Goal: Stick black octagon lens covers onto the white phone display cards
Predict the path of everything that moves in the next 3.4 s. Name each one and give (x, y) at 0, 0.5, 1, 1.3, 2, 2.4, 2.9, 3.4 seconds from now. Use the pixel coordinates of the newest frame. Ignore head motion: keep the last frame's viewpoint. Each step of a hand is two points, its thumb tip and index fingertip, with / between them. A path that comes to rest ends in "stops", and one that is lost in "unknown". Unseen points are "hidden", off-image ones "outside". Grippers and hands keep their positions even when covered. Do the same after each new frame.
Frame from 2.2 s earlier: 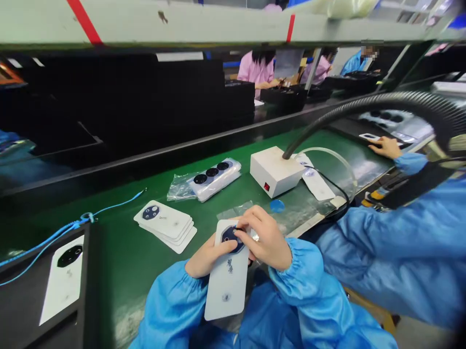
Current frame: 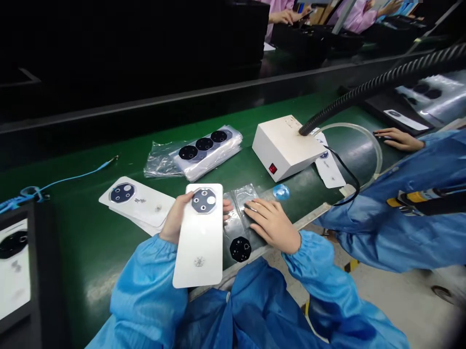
white phone display card: (200, 236) (193, 223) (211, 254) (214, 262) (220, 266) (215, 266) (215, 262) (198, 239)
blue protective film: (203, 201) (194, 194) (217, 219) (219, 224) (227, 229) (224, 229) (219, 222) (258, 213)
left hand: (198, 190)/(223, 193) (191, 188)/(210, 188) (209, 216)/(222, 190) (214, 222)/(226, 193) (224, 230)/(238, 203) (220, 222)/(236, 206) (209, 207)/(227, 198) (177, 190)/(188, 175)
right hand: (251, 224)/(244, 211) (236, 205)/(229, 195) (230, 221)/(216, 213) (230, 225)/(218, 214) (236, 214)/(234, 215) (231, 214)/(232, 217) (224, 216)/(226, 219) (271, 204)/(274, 212)

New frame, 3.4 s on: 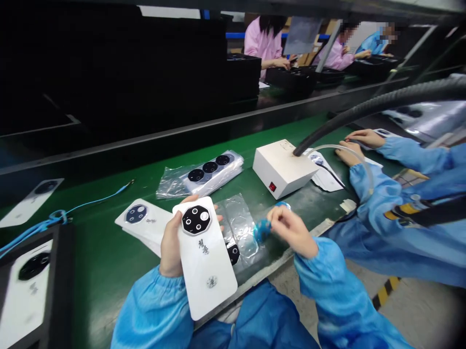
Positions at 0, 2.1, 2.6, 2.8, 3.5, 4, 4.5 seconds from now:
white phone display card: (205, 255) (360, 288) (246, 299) (235, 288) (229, 279) (195, 257) (201, 255)
blue protective film: (261, 230) (283, 209) stops
left hand: (188, 208)/(197, 195) (259, 250)/(258, 241) (213, 235)/(253, 228) (205, 232)/(248, 229) (202, 231)/(245, 225) (176, 207)/(212, 204) (190, 205)/(220, 209)
right hand: (272, 220)/(276, 228) (358, 272)/(343, 249) (240, 291)/(229, 280) (235, 289)/(228, 265) (230, 282)/(224, 263) (249, 257)/(244, 245) (238, 269)/(237, 245)

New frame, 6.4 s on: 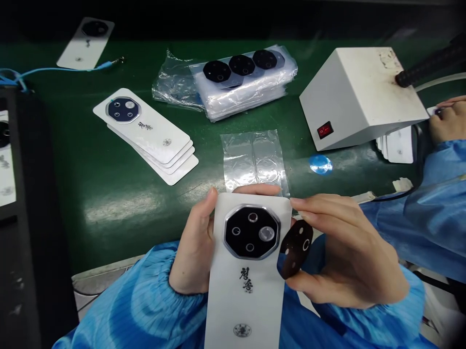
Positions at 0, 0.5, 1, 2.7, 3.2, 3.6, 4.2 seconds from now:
white phone display card: (248, 276) (245, 266) (238, 275) (241, 275) (233, 282) (232, 280) (236, 269)
black octagon lens cover: (296, 249) (285, 235) (275, 241) (277, 233) (267, 233) (259, 234) (247, 234)
left hand: (222, 181)/(277, 190) (220, 190)/(263, 198) (218, 202)/(259, 213) (216, 216)/(256, 215) (209, 224)/(249, 210) (209, 215)/(255, 214) (214, 216)/(250, 211)
right hand: (284, 274)/(299, 217) (273, 254)/(288, 211) (266, 257)/(281, 222) (266, 252)/(284, 216) unknown

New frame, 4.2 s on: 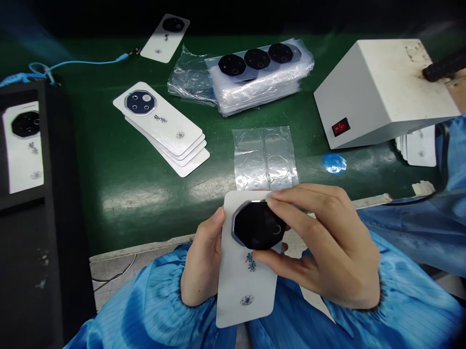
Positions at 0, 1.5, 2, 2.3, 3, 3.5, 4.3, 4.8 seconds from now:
white phone display card: (250, 258) (250, 256) (247, 259) (248, 258) (250, 261) (251, 263) (255, 272) (191, 297)
black octagon lens cover: (261, 225) (258, 223) (256, 223) (255, 224) (259, 227) (259, 229) (260, 233) (222, 241)
left hand: (228, 205)/(265, 202) (235, 205)/(262, 205) (234, 207)/(260, 204) (235, 205)/(262, 203) (251, 223)/(265, 197) (252, 222)/(260, 201) (250, 248)/(258, 210) (179, 278)/(174, 196)
right hand: (256, 252)/(271, 205) (255, 243)/(263, 205) (255, 244)/(260, 208) (256, 244)/(259, 207) (261, 244)/(263, 207) (261, 248)/(262, 209) (262, 253)/(266, 209) unknown

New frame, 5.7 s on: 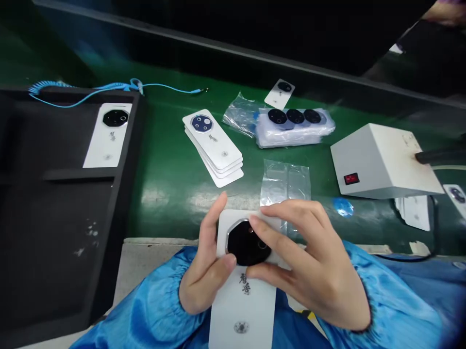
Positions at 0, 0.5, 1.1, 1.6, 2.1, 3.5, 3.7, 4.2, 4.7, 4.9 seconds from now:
white phone display card: (245, 279) (261, 288) (267, 328) (265, 335) (271, 346) outside hidden hidden hidden hidden
black octagon lens cover: (249, 242) (261, 246) (264, 273) (267, 283) (267, 286) (288, 282) (328, 314) hidden hidden hidden
left hand: (233, 250)/(221, 198) (249, 252)/(237, 199) (262, 292)/(242, 219) (262, 296)/(253, 243) (265, 315)/(254, 239) (286, 315)/(260, 209) (307, 335)/(290, 213) unknown
right hand: (248, 262)/(251, 223) (263, 260)/(266, 225) (265, 296)/(270, 247) (270, 304)/(273, 260) (267, 321)/(271, 266) (290, 325)/(298, 249) unknown

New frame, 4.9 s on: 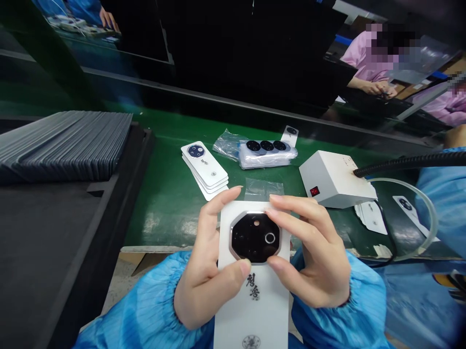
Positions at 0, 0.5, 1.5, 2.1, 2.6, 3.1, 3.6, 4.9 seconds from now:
white phone display card: (253, 281) (254, 275) (255, 273) (260, 277) (262, 270) (261, 256) (262, 258) (258, 257)
black octagon lens cover: (255, 238) (257, 234) (257, 232) (261, 242) (262, 240) (264, 228) (262, 218) (258, 221)
left hand: (252, 256)/(239, 191) (252, 253)/(237, 189) (254, 250)/(237, 186) (257, 261)/(242, 192) (258, 254)/(242, 199) (259, 233)/(261, 226) (260, 229)/(257, 242) (257, 236)/(252, 252)
right hand: (272, 253)/(268, 213) (276, 255)/(270, 212) (277, 251)/(270, 210) (285, 259)/(275, 220) (283, 236)/(279, 225) (281, 218)/(284, 223) (276, 214)/(270, 225) (263, 237)/(276, 250)

